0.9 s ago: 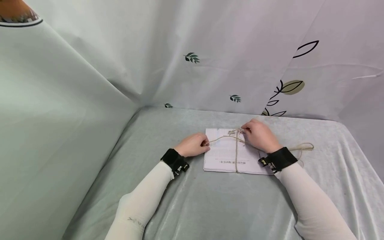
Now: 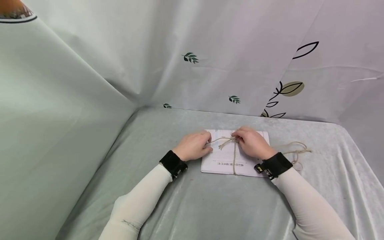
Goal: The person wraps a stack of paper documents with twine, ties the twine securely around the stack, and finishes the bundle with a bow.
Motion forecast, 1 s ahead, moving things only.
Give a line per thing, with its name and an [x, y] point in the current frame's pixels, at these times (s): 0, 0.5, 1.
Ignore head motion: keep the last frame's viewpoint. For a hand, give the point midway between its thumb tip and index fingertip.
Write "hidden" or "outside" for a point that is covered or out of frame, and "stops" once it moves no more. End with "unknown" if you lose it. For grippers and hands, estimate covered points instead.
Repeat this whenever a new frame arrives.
left hand: [208, 148] [214, 159] [212, 155]

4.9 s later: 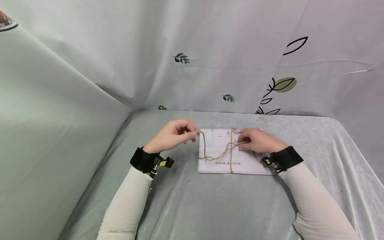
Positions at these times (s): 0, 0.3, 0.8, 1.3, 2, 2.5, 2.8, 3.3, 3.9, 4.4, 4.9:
left hand: [192, 136] [189, 135] [194, 146] [196, 153] [206, 163] [209, 161] [210, 161] [216, 157] [224, 159] [224, 156] [230, 153]
right hand: [237, 147] [239, 145] [250, 132] [246, 131] [236, 149] [232, 158] [234, 157] [234, 158] [235, 162] [247, 156] [245, 143]

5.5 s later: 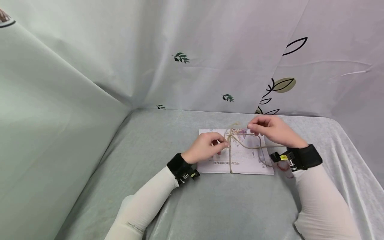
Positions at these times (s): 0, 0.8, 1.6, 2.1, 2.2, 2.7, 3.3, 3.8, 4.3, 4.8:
tan jute twine: [232, 137] [231, 139] [229, 145] [228, 147] [228, 147] [228, 146] [231, 145] [231, 146] [228, 148] [228, 147]
left hand: [226, 147] [216, 149] [207, 154] [190, 161] [184, 161] [157, 155] [171, 164] [192, 166] [177, 168] [182, 172]
right hand: [249, 129] [279, 147] [305, 145] [309, 147] [309, 146] [308, 147] [289, 142] [274, 148] [278, 148] [272, 138]

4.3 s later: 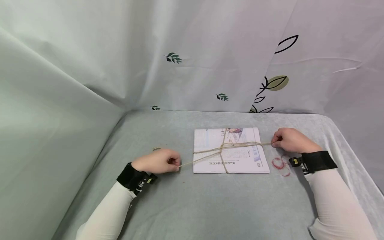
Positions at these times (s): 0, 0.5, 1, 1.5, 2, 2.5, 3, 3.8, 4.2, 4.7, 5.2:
tan jute twine: [223, 148] [223, 147] [223, 146] [223, 142] [222, 138] stops
stack of printed papers: [229, 151] [229, 151] [229, 151] [228, 149] [227, 145] [225, 144] [220, 145] stops
left hand: [173, 170] [178, 174] [190, 177] [184, 160] [185, 138] [187, 128] [191, 128] [171, 141] [168, 143] [162, 139] [141, 126]
right hand: [273, 146] [267, 136] [260, 130] [264, 139] [267, 152] [262, 163] [253, 176] [265, 150] [268, 147] [269, 144] [269, 137]

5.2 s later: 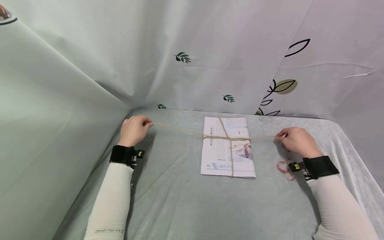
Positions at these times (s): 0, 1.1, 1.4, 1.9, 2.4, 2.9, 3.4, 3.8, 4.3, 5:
left hand: [148, 125] [201, 136] [202, 137] [201, 128] [200, 126] [198, 126] [216, 128] [229, 137] [231, 142] [224, 139]
right hand: [276, 140] [277, 137] [276, 134] [271, 120] [259, 122] [261, 127] [262, 121] [247, 125] [231, 136] [233, 138]

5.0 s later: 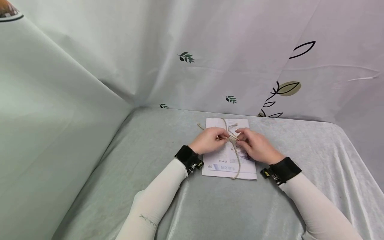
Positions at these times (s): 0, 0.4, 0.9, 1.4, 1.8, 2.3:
left hand: [226, 140] [224, 140] [227, 145] [224, 145] [212, 138] [190, 135]
right hand: [235, 139] [235, 142] [236, 143] [237, 142] [241, 140] [250, 138]

